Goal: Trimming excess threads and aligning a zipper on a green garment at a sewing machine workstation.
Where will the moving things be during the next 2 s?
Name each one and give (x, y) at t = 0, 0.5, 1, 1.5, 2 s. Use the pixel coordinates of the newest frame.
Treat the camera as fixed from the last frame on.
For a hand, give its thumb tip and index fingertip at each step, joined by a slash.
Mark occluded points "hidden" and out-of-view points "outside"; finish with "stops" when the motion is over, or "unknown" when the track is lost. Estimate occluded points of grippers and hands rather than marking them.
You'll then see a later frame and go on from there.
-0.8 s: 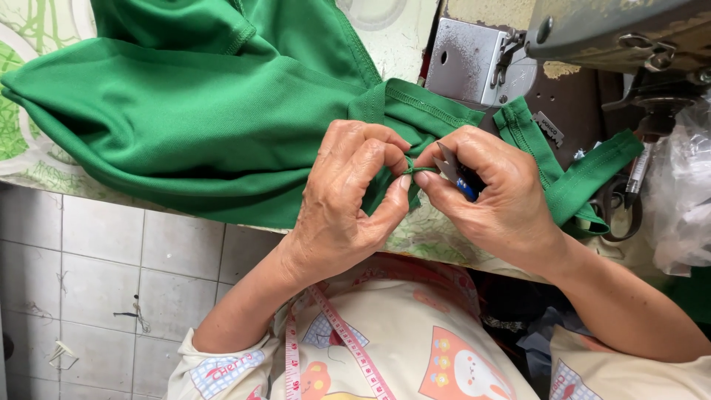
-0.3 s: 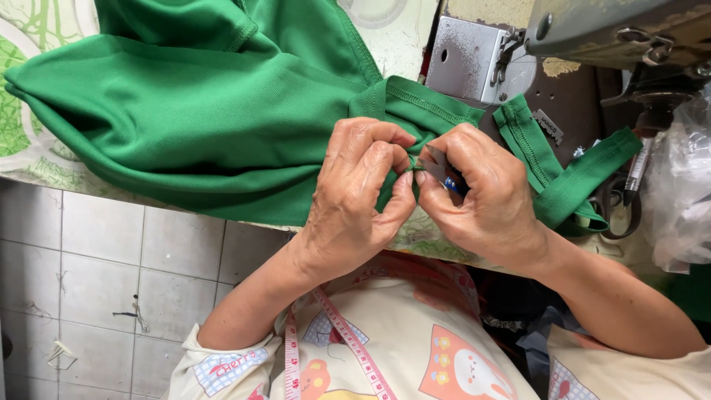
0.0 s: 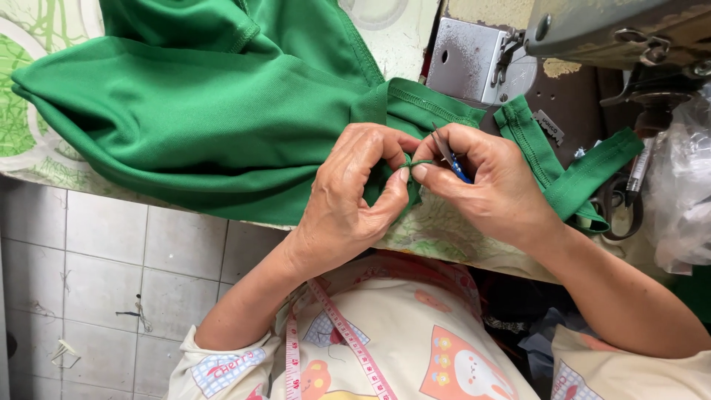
blue-handled thread snips: (453, 162) (473, 155) (461, 165) (465, 164) (470, 162)
left hand: (401, 173)/(393, 175) (380, 163)/(376, 166) (392, 194)/(390, 190) (396, 210)/(397, 214) (397, 214)/(399, 215)
right hand: (417, 168)/(426, 171) (428, 169)/(441, 152) (421, 181)/(424, 163) (423, 184)/(423, 160) (423, 180)/(431, 164)

